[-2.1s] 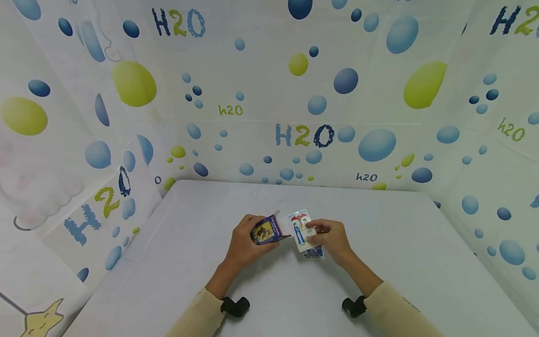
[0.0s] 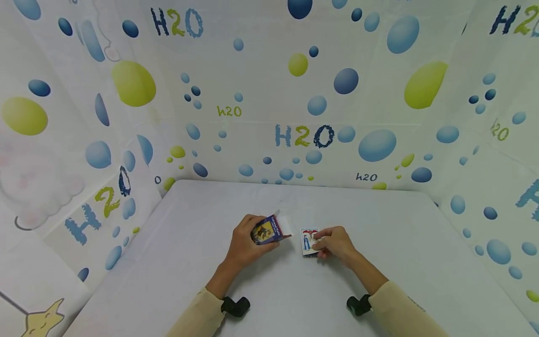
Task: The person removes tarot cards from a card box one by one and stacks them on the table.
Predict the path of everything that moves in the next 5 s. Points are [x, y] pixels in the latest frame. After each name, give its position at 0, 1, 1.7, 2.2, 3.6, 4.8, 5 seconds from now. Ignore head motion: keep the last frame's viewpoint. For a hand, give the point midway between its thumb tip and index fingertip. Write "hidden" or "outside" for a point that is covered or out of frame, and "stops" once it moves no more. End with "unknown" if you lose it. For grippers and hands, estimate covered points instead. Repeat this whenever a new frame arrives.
right hand: [307, 243] [304, 245] [305, 246] [304, 246] [305, 237] [283, 221] [279, 224]

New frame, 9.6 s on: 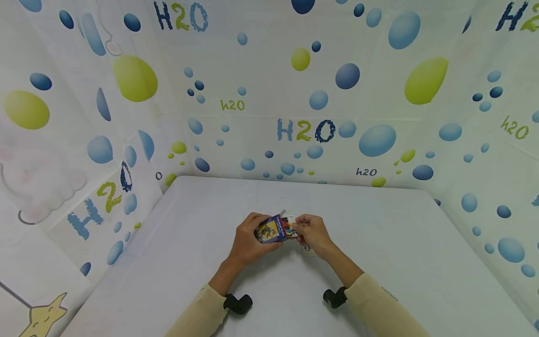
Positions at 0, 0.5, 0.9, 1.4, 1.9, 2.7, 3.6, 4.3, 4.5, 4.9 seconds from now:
right hand: [287, 225] [290, 226] [291, 226] [293, 227] [295, 227] [298, 226] [295, 222] [292, 225] stops

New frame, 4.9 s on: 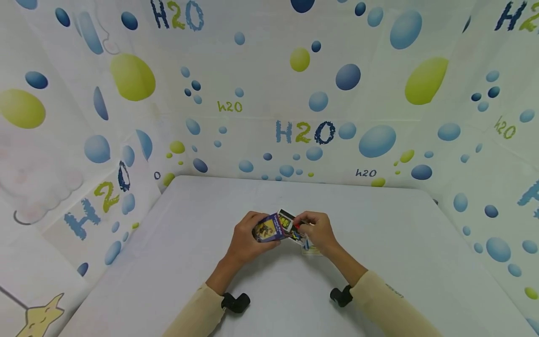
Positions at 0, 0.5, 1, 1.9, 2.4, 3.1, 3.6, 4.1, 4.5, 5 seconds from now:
tarot card with black, yellow and red picture: [292, 227] [293, 228] [297, 225] [309, 229] [311, 233] [312, 236] [311, 239] stops
right hand: [291, 226] [289, 225] [292, 224] [303, 227] [304, 230] [305, 234] [305, 238] stops

